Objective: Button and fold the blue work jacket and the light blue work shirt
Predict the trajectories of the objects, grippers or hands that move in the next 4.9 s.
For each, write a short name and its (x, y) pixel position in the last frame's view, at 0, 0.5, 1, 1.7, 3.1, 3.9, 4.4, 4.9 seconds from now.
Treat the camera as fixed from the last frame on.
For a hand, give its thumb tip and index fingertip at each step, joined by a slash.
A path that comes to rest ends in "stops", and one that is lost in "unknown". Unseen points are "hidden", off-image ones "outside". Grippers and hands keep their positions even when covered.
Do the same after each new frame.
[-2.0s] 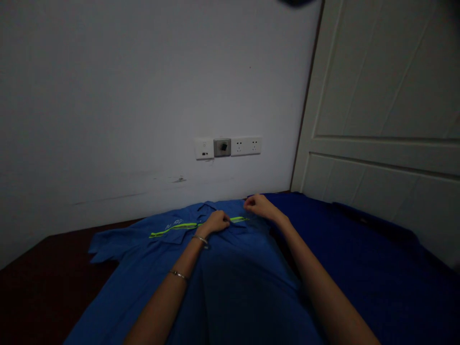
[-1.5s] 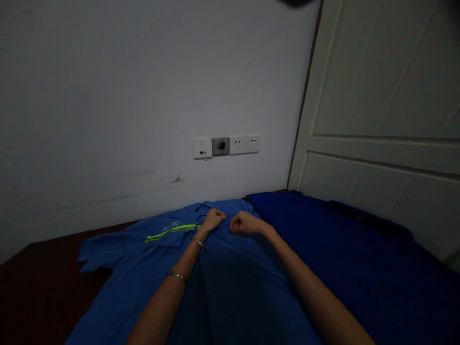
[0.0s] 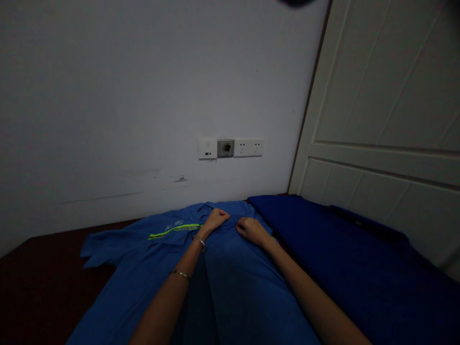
left hand: (230, 216)/(226, 222) (231, 216)/(230, 222) (229, 217)/(229, 223) (227, 220)/(231, 222) (233, 223)/(235, 226) (232, 223)/(234, 226) (232, 226)/(233, 228) (233, 228)/(232, 230)

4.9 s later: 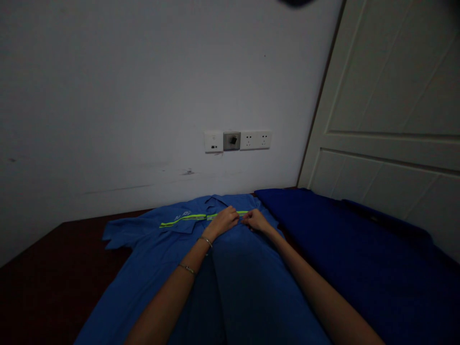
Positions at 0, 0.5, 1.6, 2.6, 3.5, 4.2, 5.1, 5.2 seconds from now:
light blue work shirt with neon stripe: (213, 252) (213, 252) (214, 252) (214, 252) (214, 253) (216, 263) stops
right hand: (242, 222)/(243, 222) (242, 219)/(244, 222) (243, 219)/(243, 219) (243, 218)/(242, 217) (247, 218)/(245, 215) (207, 250)/(213, 241) (223, 241)/(217, 235) (222, 240)/(216, 234)

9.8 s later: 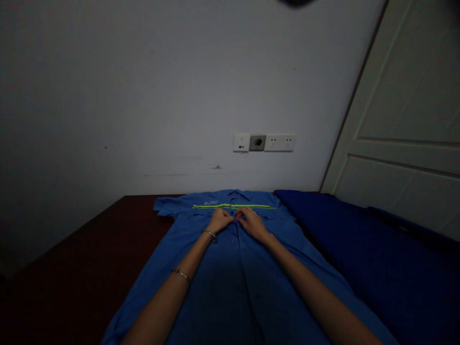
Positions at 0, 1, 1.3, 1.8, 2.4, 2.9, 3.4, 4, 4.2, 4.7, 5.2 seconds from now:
light blue work shirt with neon stripe: (238, 238) (237, 238) (238, 238) (238, 239) (236, 241) (236, 247) (243, 251) (243, 254) stops
left hand: (233, 219)/(231, 223) (234, 219)/(233, 213) (235, 222)/(235, 220) (234, 221)/(235, 221) (220, 214)/(225, 211) (226, 219)/(231, 220) (234, 244)/(234, 230) (234, 248)/(237, 246) stops
right hand: (239, 219)/(236, 215) (239, 219)/(243, 216) (239, 218)/(244, 216) (239, 219)/(243, 216) (242, 224)/(239, 223) (241, 262)/(243, 248) (252, 249)/(246, 240) (252, 246)/(247, 239) (250, 242)/(245, 234) (257, 254)/(245, 239) (258, 248)/(247, 237)

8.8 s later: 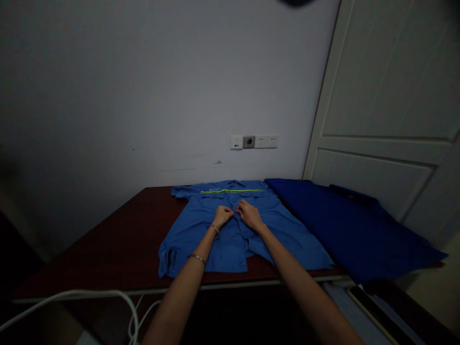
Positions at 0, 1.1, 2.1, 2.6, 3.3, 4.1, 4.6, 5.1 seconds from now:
left hand: (234, 213)/(234, 215) (235, 213)/(235, 212) (235, 214)/(235, 213) (235, 214)/(236, 213) (236, 213)/(236, 211) (234, 212)/(236, 210) (231, 221)/(234, 221) (236, 232)/(236, 232)

